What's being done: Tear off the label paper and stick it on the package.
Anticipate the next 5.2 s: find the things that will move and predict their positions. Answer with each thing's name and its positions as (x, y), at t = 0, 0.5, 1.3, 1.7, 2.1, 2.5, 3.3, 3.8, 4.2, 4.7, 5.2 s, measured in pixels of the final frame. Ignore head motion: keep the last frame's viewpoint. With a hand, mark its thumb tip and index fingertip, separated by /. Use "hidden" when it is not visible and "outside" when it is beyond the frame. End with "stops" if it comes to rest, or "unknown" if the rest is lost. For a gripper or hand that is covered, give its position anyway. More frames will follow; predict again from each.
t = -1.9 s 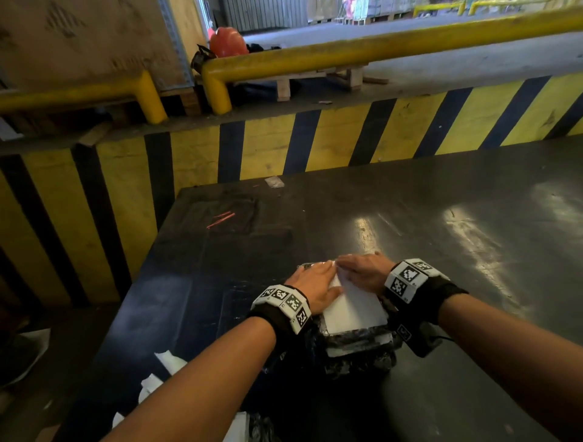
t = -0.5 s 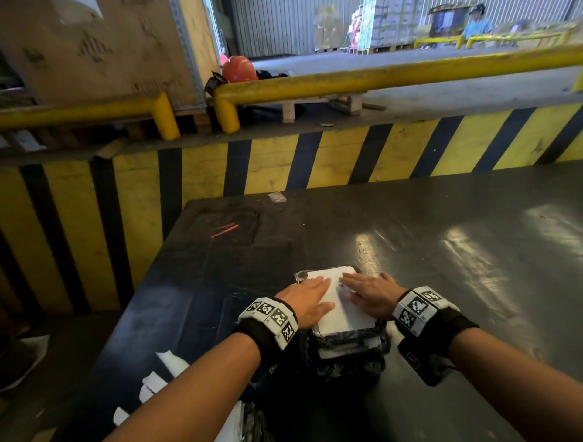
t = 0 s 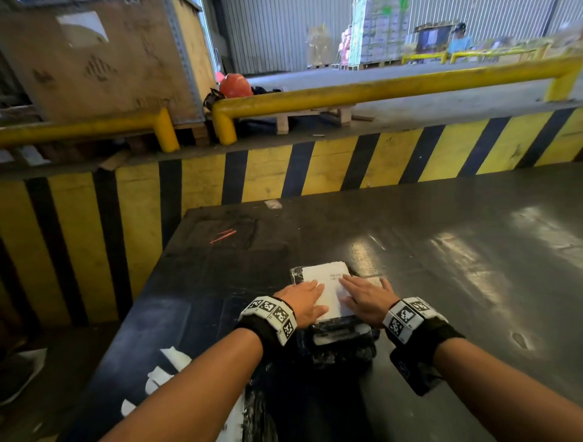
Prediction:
black plastic-wrapped package with white label: (328, 292) (328, 292) (333, 293) (331, 295) (335, 291) (336, 265) (379, 402) outside outside outside outside
left hand: (326, 307)/(321, 284) (325, 319)/(316, 305) (321, 294)/(302, 281) (323, 303)/(309, 294) (327, 299)/(317, 291) (330, 270)/(316, 264) (367, 417)/(347, 392) outside outside (195, 392)/(178, 340) outside
right hand: (342, 296)/(338, 279) (355, 309)/(352, 288) (355, 302)/(358, 286) (353, 301)/(353, 281) (357, 298)/(356, 279) (358, 275)/(359, 257) (418, 436)/(421, 394) outside outside (218, 422)/(244, 342) outside

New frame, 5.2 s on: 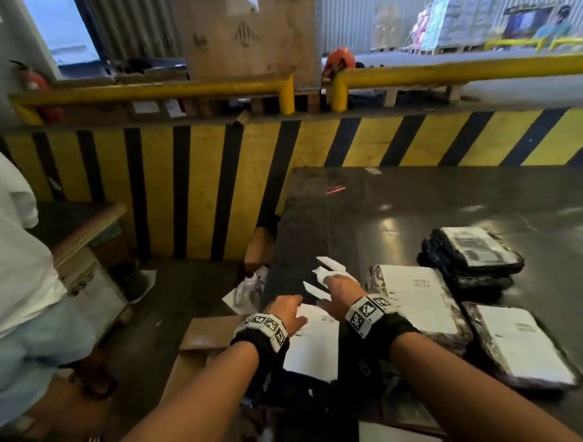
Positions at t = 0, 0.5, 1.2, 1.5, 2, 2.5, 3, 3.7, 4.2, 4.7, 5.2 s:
white shipping label with barcodes: (313, 344) (315, 341) (313, 297) (313, 258) (325, 214) (328, 215) (324, 222) (340, 224) (352, 221) (354, 223) (342, 235)
left hand: (308, 317)/(300, 303) (302, 348)/(301, 325) (301, 303)/(298, 293) (294, 236)/(296, 231) (309, 188)/(314, 179) (319, 183)/(327, 176) (318, 185)/(327, 179) (358, 189)/(357, 209) (358, 200)/(363, 216) (343, 212)/(346, 216) (349, 212)/(350, 214)
right hand: (316, 298)/(322, 281) (325, 337)/(342, 341) (324, 291)/(328, 300) (330, 262)/(330, 266) (371, 206)/(367, 210) (376, 200)/(369, 205) (372, 205)/(364, 213) (360, 199)/(354, 205) (359, 209)/(355, 213) (373, 214)/(369, 220) (360, 216)/(361, 216)

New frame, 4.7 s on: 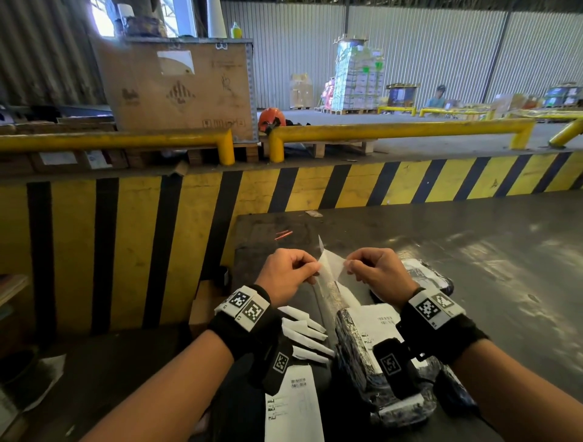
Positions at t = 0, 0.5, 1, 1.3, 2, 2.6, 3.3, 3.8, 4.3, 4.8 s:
white shipping label with barcodes: (332, 273) (323, 285) (351, 238) (363, 227) (249, 254) (247, 286) (324, 241) (415, 222) (444, 233) (426, 257)
white label backing paper: hidden hidden (367, 254) (374, 232) (336, 232) (302, 302) hidden hidden (303, 309) (303, 309)
left hand: (318, 263)/(320, 266) (322, 262)/(323, 263) (325, 247)/(324, 239) (319, 243)/(319, 234) (217, 260)/(218, 256) (243, 269)/(245, 266) (323, 215)/(325, 215) (390, 225)/(388, 221) (415, 242)/(417, 235) (400, 263)/(392, 256)
right hand: (344, 261)/(344, 268) (333, 264)/(334, 265) (365, 232)/(366, 235) (402, 219)/(401, 220) (331, 219)/(331, 222) (297, 286)/(298, 286) (335, 229)/(335, 231) (425, 215)/(427, 216) (444, 237)/(438, 227) (426, 261)/(421, 251)

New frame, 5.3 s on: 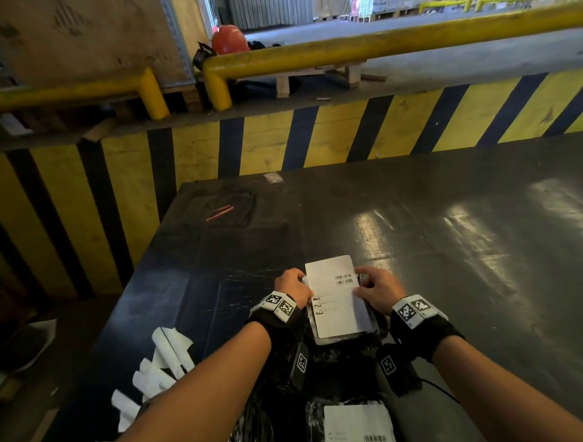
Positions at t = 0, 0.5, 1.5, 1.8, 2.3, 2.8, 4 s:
left hand: (311, 293)/(308, 280) (311, 291)/(307, 279) (315, 281)/(309, 279) (336, 283)/(332, 272) (331, 291)/(326, 271) (331, 316)/(328, 291) (343, 362)/(332, 317)
right hand: (353, 290)/(351, 271) (357, 291)/(358, 271) (349, 280)/(342, 269) (343, 280)/(331, 273) (340, 289)/(332, 277) (355, 301)/(346, 281) (365, 350)/(350, 316)

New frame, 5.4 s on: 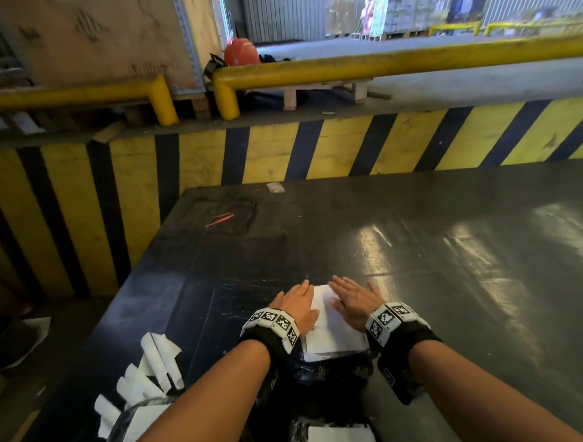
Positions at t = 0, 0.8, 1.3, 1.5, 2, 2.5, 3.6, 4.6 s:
black plastic-wrapped package with white label: (332, 325) (332, 325) (329, 320) (328, 322) (327, 323) (328, 312) outside outside
white shipping label with barcodes: (331, 320) (331, 320) (329, 317) (327, 318) (327, 318) (328, 307) outside outside
left hand: (317, 308)/(310, 283) (318, 301)/(314, 282) (309, 315)/(294, 291) (311, 319)/(289, 294) (311, 314)/(284, 293) (308, 301)/(290, 288) outside/(291, 417) outside/(114, 385)
right hand: (331, 297)/(328, 280) (330, 293)/(326, 286) (345, 316)/(344, 291) (347, 318)/(348, 294) (351, 321)/(359, 295) (351, 307)/(356, 286) outside outside/(195, 370)

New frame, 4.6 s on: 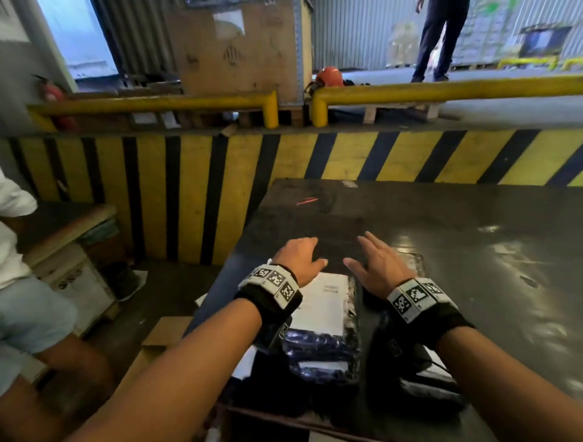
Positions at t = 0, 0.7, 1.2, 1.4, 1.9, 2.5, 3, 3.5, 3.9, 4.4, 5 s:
white shipping label with barcodes: (244, 365) (252, 345) (258, 345) (261, 339) (256, 280) (242, 234) (233, 229) (244, 232) (259, 234) (267, 232) (264, 221)
left hand: (325, 259)/(313, 237) (227, 334)/(229, 320) (227, 341)/(229, 332) (226, 341)/(228, 332) (222, 262)/(225, 252) (213, 205)/(216, 198) (210, 196)/(213, 189) (221, 185)/(222, 178) (240, 195)/(246, 208) (234, 203)/(238, 202) (225, 201)/(230, 198)
right hand: (344, 258)/(359, 235) (249, 323)/(261, 318) (257, 333)/(270, 337) (262, 327)/(269, 334) (243, 268)/(244, 273) (252, 221)/(248, 224) (251, 208)/(242, 214) (242, 203)/(233, 212) (238, 202)/(227, 209) (256, 209)/(249, 217) (251, 203)/(255, 201)

